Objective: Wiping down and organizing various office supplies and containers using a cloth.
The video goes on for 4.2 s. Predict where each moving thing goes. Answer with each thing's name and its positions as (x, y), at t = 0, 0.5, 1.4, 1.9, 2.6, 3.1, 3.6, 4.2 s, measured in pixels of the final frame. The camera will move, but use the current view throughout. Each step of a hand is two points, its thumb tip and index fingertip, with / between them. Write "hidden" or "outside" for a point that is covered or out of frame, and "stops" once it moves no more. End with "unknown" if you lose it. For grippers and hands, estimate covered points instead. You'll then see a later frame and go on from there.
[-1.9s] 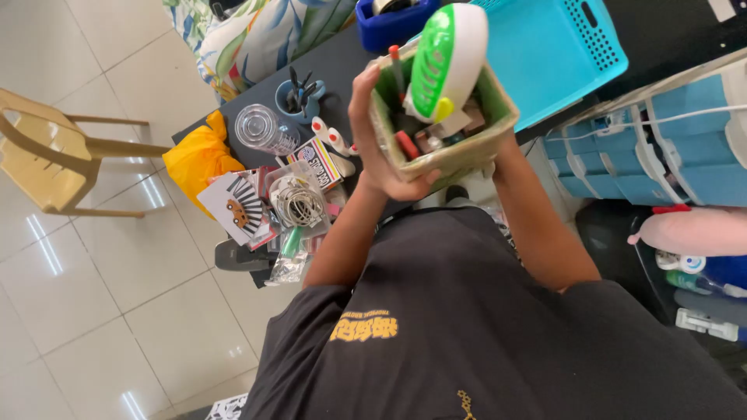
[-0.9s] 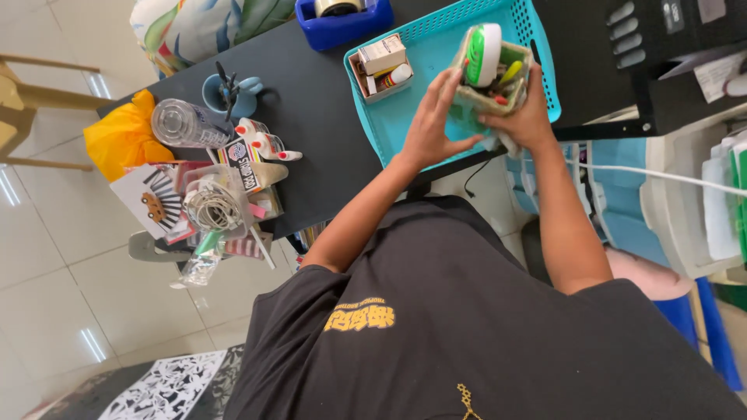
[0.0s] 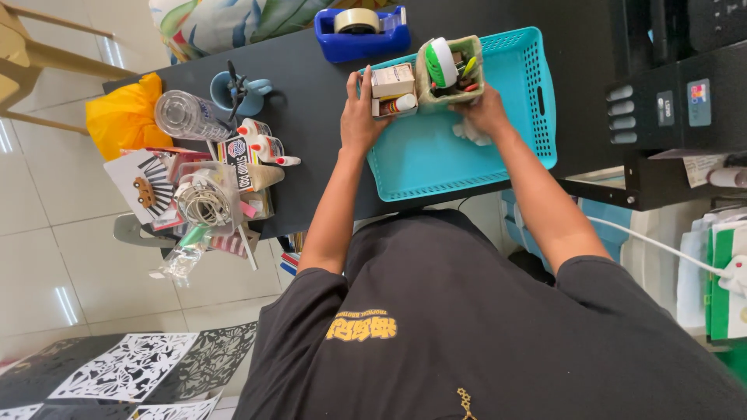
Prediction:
pale green holder with office supplies: (449, 73) (448, 72) (413, 106) stops
crumpled pastel cleaning cloth: (470, 132) (466, 135) (461, 153) (321, 224) (318, 237) (311, 246) (275, 252) (364, 237)
clear plastic jar with lid: (189, 117) (189, 117) (189, 117) (189, 117) (198, 109) (220, 107) (217, 129) (401, 153)
left hand: (392, 119)/(367, 65) (392, 118)/(361, 65) (359, 166)/(334, 139) (298, 210)/(303, 202) (159, 154)/(124, 128) (170, 142)/(140, 118) (119, 206)/(56, 161) (244, 245)/(220, 191)
right hand: (448, 110)/(458, 79) (448, 107)/(461, 89) (467, 142)/(471, 126) (341, 204)/(313, 193) (325, 220)/(297, 209) (312, 221)/(283, 215) (289, 227)/(258, 215) (382, 191)/(346, 166)

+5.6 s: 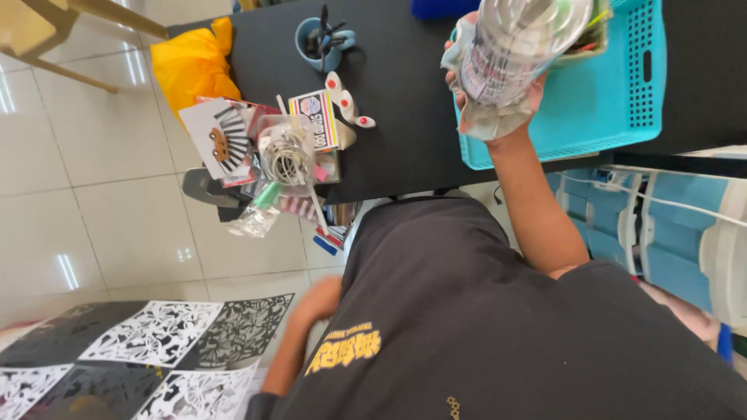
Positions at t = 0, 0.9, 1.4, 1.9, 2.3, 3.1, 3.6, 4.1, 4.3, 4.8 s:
crumpled pastel cleaning cloth: (490, 119) (519, 125) (510, 138) (459, 117) (453, 138) (465, 144) (462, 153) stops
clear plastic jar with lid: (519, 44) (476, 96) (489, 96) (431, 132) (424, 144) (438, 148) (435, 150) stops
left hand: (353, 297)/(351, 292) (486, 144)/(408, 52) (499, 144)/(457, 73) (437, 155)/(412, 114) (436, 167)/(413, 116) (444, 169)/(444, 120) (440, 167)/(445, 131) (436, 173)/(442, 138) (440, 174)/(444, 140) (438, 170)/(446, 134)
right hand: (539, 67)/(475, 19) (509, 121)/(495, 96) (514, 118)/(503, 103) (445, 122)/(446, 97) (444, 127)/(440, 112) (457, 138)/(454, 131) (451, 153)/(450, 142) (446, 155)/(443, 148) stops

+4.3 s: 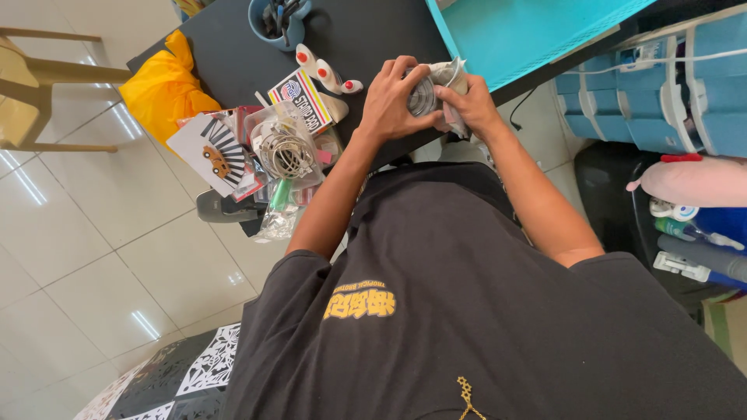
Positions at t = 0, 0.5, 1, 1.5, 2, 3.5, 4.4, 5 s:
crumpled pastel cleaning cloth: (451, 86) (451, 81) (450, 85) (447, 80) (439, 81) (433, 80) (444, 80) (469, 82)
left hand: (435, 112)/(429, 72) (432, 108)/(430, 65) (440, 105)/(428, 59) (418, 76)/(424, 65) (412, 79)/(412, 70) (408, 80)/(403, 74) (404, 76)/(408, 67) (437, 114)/(413, 59)
right hand: (436, 88)/(433, 79) (437, 91)/(439, 84) (440, 81)/(436, 79) (435, 83)/(434, 76) (429, 83)/(429, 73) (420, 84)/(417, 66) (430, 85)/(431, 73) (476, 63)/(459, 64)

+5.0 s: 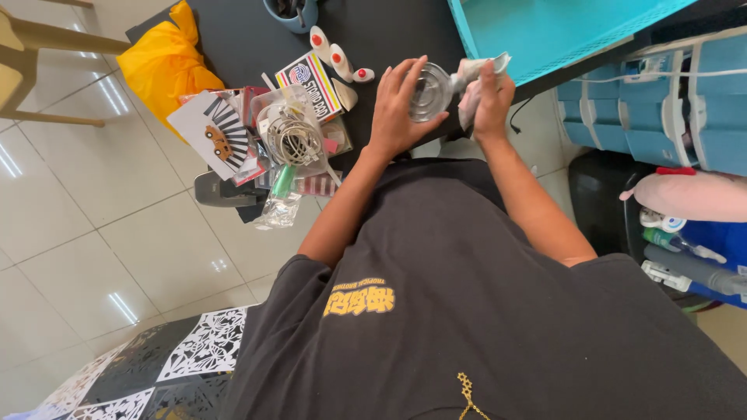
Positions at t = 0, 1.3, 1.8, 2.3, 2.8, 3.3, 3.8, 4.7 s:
crumpled pastel cleaning cloth: (476, 84) (453, 113) (462, 115) (467, 133) (459, 142) (460, 152) (442, 138) (442, 130)
clear plastic jar with lid: (428, 92) (419, 97) (427, 101) (429, 106) (428, 110) (433, 113) (423, 96) (423, 88)
left hand: (443, 114)/(423, 57) (409, 75)/(406, 66) (413, 86)/(412, 78) (411, 93)/(417, 79) (438, 133)/(420, 79) (441, 138)/(420, 79) (408, 101)/(398, 103) (433, 120)/(390, 59)
right hand: (485, 65)/(468, 65) (436, 77)/(446, 76) (443, 79)/(456, 78) (448, 104)/(459, 97) (448, 119)/(454, 104) (446, 132)/(451, 96) (442, 100)/(449, 87) (431, 109)/(446, 67)

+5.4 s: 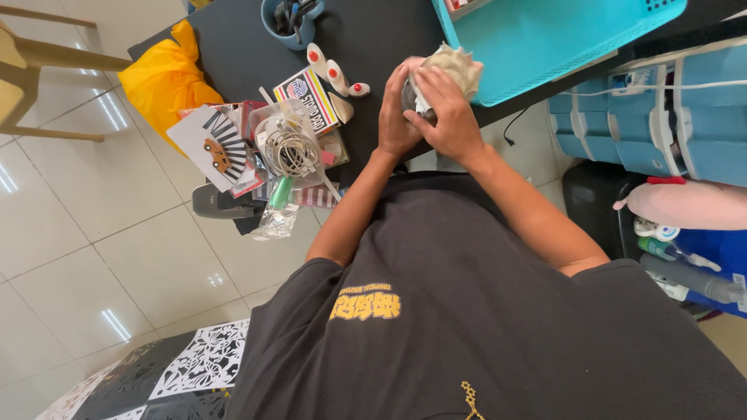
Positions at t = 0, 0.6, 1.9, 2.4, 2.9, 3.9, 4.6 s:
crumpled pastel cleaning cloth: (452, 72) (440, 82) (451, 78) (459, 96) (418, 81) (419, 106) (419, 121)
clear plastic jar with lid: (417, 96) (423, 98) (424, 100) (431, 94) (425, 95) (432, 85) (432, 89)
right hand: (407, 114)/(419, 71) (437, 127)/(415, 100) (437, 97)/(429, 74) (460, 102)/(454, 89) (421, 104)/(422, 69) (425, 130)/(423, 117) (424, 135)/(424, 117)

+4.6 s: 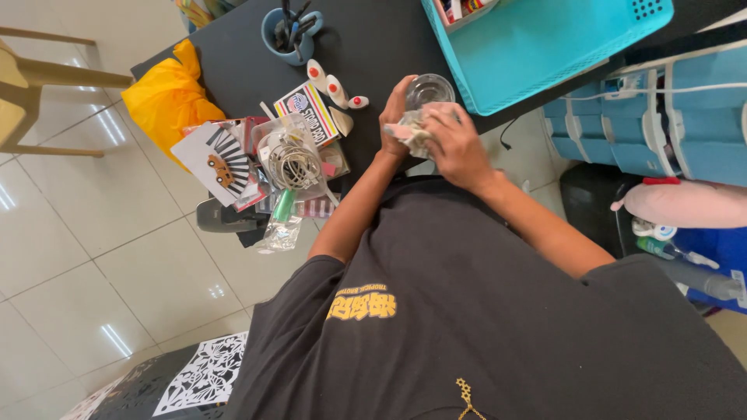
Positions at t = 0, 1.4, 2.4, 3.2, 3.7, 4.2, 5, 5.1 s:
crumpled pastel cleaning cloth: (418, 128) (444, 89) (436, 109) (526, 42) (513, 70) (490, 108) (550, 34) (514, 79)
clear plastic jar with lid: (430, 97) (427, 106) (398, 45) (440, 55) (434, 54) (409, 72) (479, 62) (461, 49)
left hand: (432, 109)/(411, 76) (448, 120)/(414, 78) (405, 62)/outside (398, 55)/outside (403, 25)/outside (371, 87)/outside (476, 65)/outside (441, 42)/outside
right hand: (423, 141)/(423, 124) (456, 96)/(458, 81) (431, 117)/(453, 111) (520, 78)/(521, 15) (492, 86)/(508, 31) (462, 132)/(481, 58) (508, 76)/outside (480, 118)/(529, 15)

